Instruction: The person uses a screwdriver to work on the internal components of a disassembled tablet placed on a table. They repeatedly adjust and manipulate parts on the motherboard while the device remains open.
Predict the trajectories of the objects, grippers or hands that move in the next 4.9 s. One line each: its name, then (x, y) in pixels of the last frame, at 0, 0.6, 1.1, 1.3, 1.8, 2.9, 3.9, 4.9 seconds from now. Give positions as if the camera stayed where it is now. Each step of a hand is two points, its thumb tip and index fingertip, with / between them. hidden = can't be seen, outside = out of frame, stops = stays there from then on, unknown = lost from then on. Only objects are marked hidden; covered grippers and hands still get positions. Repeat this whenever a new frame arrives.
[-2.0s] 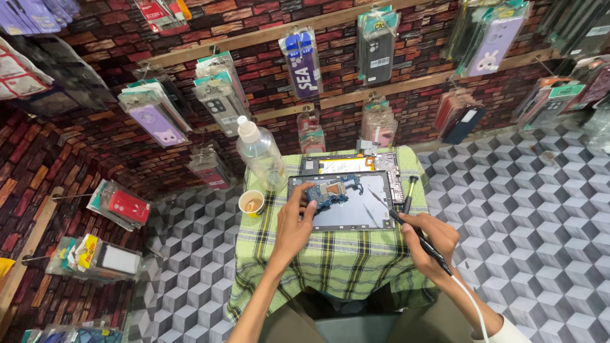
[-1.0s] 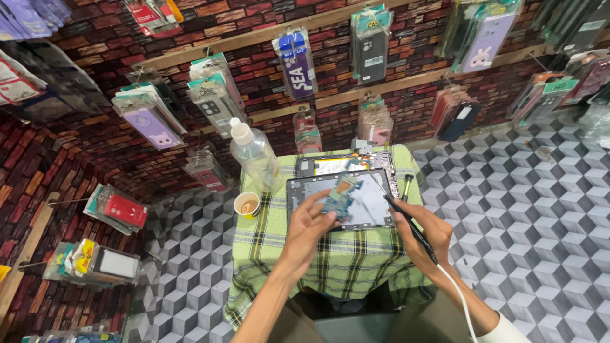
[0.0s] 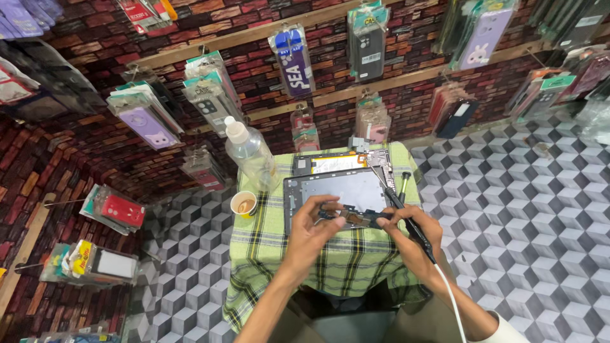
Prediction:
blue circuit board: (355, 217) (360, 212) (346, 196) stops
black soldering iron with white cord: (409, 222) (417, 216) (412, 223) (398, 230) (395, 236) (394, 236) (396, 235) (401, 233)
left hand: (339, 223)/(337, 205) (332, 214)/(335, 216) (324, 208)/(323, 205) (322, 206)/(321, 202) (319, 206)/(322, 199) (317, 206)/(318, 190) (328, 217)/(322, 191) (327, 216)/(318, 193)
right hand: (383, 223)/(393, 221) (388, 211)/(396, 209) (401, 215)/(400, 195) (383, 227)/(387, 211) (381, 228)/(380, 219) (380, 227)/(380, 218) (383, 227)/(381, 216) (385, 226)/(383, 216)

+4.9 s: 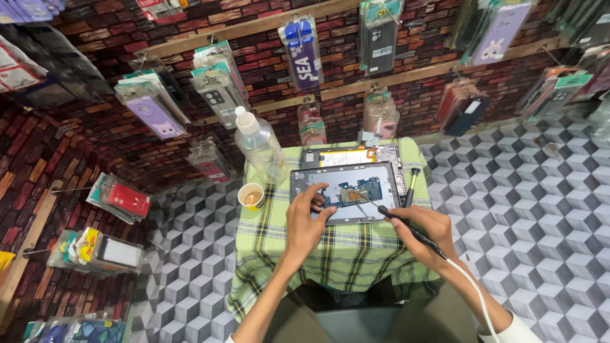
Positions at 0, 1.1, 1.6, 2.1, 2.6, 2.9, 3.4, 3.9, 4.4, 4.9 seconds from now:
black soldering iron with white cord: (411, 229) (418, 223) (422, 222) stops
right hand: (395, 221)/(393, 211) (404, 214)/(398, 206) (407, 214)/(402, 208) stops

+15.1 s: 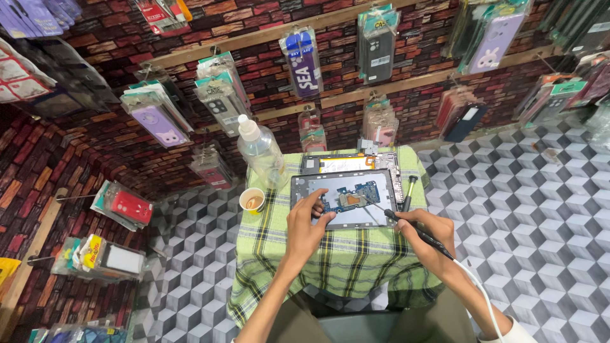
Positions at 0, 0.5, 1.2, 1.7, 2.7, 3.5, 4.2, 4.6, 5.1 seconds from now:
black soldering iron with white cord: (417, 231) (414, 233) (411, 233) (412, 232) (414, 235) (412, 235) (405, 236) stops
right hand: (403, 222)/(398, 214) (400, 224)/(396, 215) (397, 224)/(396, 216) (398, 225)/(396, 214) (399, 226)/(398, 217) (397, 226)/(396, 218) (393, 228)/(392, 219) stops

